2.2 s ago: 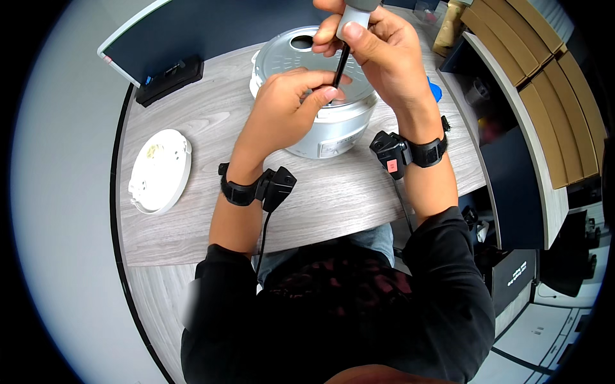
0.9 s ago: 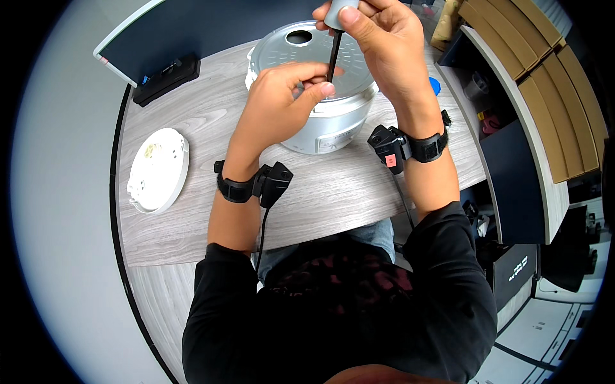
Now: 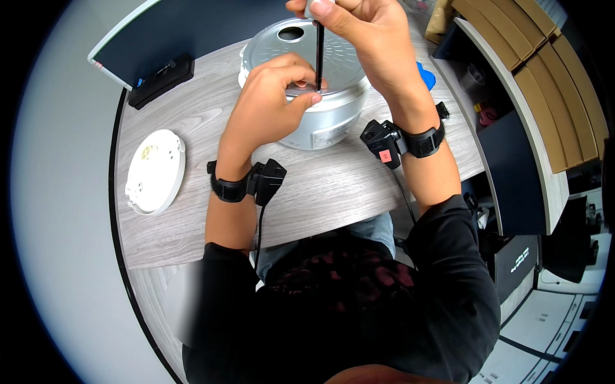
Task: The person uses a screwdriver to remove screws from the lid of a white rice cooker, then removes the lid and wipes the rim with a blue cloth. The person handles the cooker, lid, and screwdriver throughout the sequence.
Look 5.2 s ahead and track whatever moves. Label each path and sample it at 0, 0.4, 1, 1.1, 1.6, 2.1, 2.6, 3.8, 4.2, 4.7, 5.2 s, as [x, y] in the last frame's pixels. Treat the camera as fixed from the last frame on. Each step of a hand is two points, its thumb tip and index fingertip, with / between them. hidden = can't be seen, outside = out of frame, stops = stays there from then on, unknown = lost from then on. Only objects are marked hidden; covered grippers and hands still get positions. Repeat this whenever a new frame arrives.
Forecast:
gray-handled screwdriver: [320, 14] [328, 14] [442, 63] [457, 82] [470, 133] [468, 141] [468, 139] [348, 96] [388, 76] [372, 57] [351, 26]
white rice cooker: [315, 111] [315, 111] [315, 111] [315, 111] [315, 111] [315, 111] [315, 111] [306, 108] [317, 115] [329, 114] [324, 114]
round silver metal lid: [306, 53] [306, 53] [306, 53] [306, 53] [306, 53] [306, 53] [306, 53] [304, 56] [317, 61] [327, 61] [323, 59]
small metal screw: [318, 92] [316, 89] [369, 106] [388, 112] hidden hidden hidden hidden hidden hidden hidden
left hand: [317, 97]/[318, 86] [319, 93]/[311, 86] [374, 107]/[374, 98] [390, 113]/[392, 107] [413, 148]/[414, 146] [413, 148]/[414, 147] [414, 146]/[418, 143] [265, 103]/[261, 62] [292, 119]/[296, 82] [339, 125]/[342, 84] [332, 84]/[342, 73]
right hand: [310, 4]/outside outside [466, 58]/[458, 43] [480, 78]/[473, 64] [476, 126]/[474, 121] [472, 133]/[475, 126] [472, 132]/[475, 123] [335, 96]/[332, 76] [382, 63]/[374, 58] [370, 35]/[365, 25] outside

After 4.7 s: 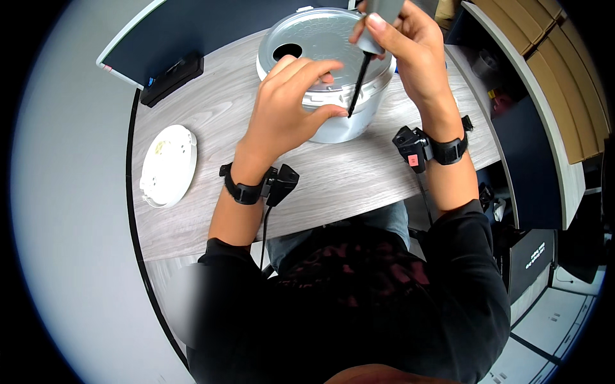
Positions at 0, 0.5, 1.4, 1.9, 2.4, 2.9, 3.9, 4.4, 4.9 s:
gray-handled screwdriver: [371, 40] [344, 10] [336, 9] [334, 7] [335, 6] [334, 6] [330, 6] [331, 8] [364, 9]
left hand: [344, 112]/[343, 70] [333, 70]/[344, 59] [334, 73]/[341, 64] [340, 74]/[332, 70] [337, 72]/[338, 71] [336, 71]/[339, 70] [341, 76]/[332, 69] [330, 90]/[329, 83] [333, 82]/[328, 78]
right hand: [366, 18]/[361, 9] outside outside [326, 12]/outside [323, 11]/outside outside [318, 10]/outside [311, 10]/outside outside

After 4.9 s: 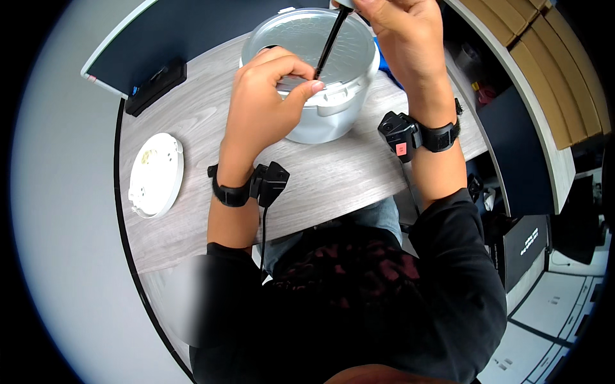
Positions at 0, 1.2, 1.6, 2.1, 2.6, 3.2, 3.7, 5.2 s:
gray-handled screwdriver: [345, 8] [471, 123] [470, 125] [444, 106] [339, 101] [370, 59] [350, 26] [311, 8]
left hand: [317, 82]/[311, 78] [419, 138]/[418, 135] [418, 139]/[421, 132] [378, 166]/[388, 153] [269, 96]/[265, 65] [307, 110]/[303, 86] [323, 93]/[324, 70] [319, 74]/[320, 70]
right hand: outside [472, 121]/[474, 116] [472, 121]/[473, 117] [450, 100]/[443, 89] [322, 110]/[322, 86] [364, 47]/[352, 51] [341, 8]/[337, 8] [317, 3]/outside

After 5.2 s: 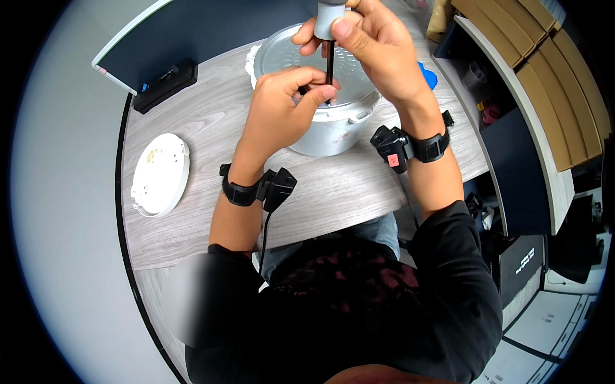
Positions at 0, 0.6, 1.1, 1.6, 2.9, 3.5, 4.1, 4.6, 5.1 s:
gray-handled screwdriver: [330, 26] [333, 27] [342, 23] [343, 24] [339, 30] [343, 28] [344, 29] [337, 29] [338, 26]
left hand: [331, 90]/[332, 87] [334, 88]/[338, 84] [336, 90]/[337, 83] [334, 92]/[332, 84] [326, 109]/[322, 98] stops
right hand: [336, 22]/[321, 6] [341, 21]/outside [329, 26]/outside [326, 28]/[325, 0] [328, 25]/outside [331, 19]/outside [332, 16]/outside [334, 10]/outside [339, 6]/outside

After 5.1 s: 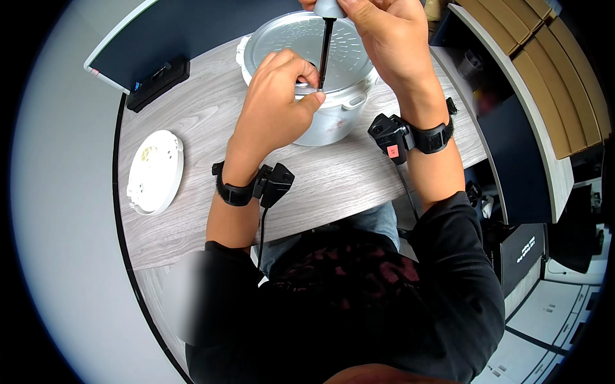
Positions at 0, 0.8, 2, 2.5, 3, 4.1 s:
gray-handled screwdriver: [330, 12] [361, 13] [466, 130] [463, 136] [463, 126] [367, 83]
left hand: [319, 95]/[314, 87] [322, 92]/[319, 82] [414, 150]/[413, 150] [418, 150]/[416, 150] [417, 145]/[416, 143] [338, 112]/[332, 82]
right hand: outside outside [480, 125]/[476, 121] [471, 129]/[473, 125] [469, 119]/[470, 118] [354, 60]/[361, 53]

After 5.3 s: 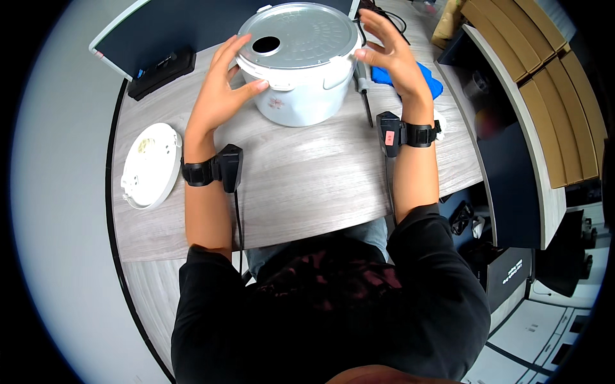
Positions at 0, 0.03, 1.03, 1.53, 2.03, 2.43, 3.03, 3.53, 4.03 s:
round silver metal lid: [298, 36] [298, 36] [265, 39] [215, 111] [214, 114] [212, 114] [217, 116] stops
blue cloth: [421, 81] [421, 81] [421, 81] [421, 81] [421, 81] [421, 81] [421, 81] [404, 77] [404, 79]
left hand: [267, 76]/[251, 34] [266, 75]/[251, 34] [217, 82]/[214, 49] [192, 157]/[186, 130] [226, 169]/[211, 133] [231, 169]/[212, 134] [333, 119]/[341, 106] [378, 120]/[386, 105] [379, 109]/[379, 76]
right hand: [350, 55]/[361, 17] [347, 58]/[356, 17] [311, 65]/[320, 29] [243, 132]/[246, 102] [234, 137]/[241, 118] [237, 143]/[239, 129] [375, 90]/[375, 87] [394, 78]/[405, 64] [406, 80]/[414, 61]

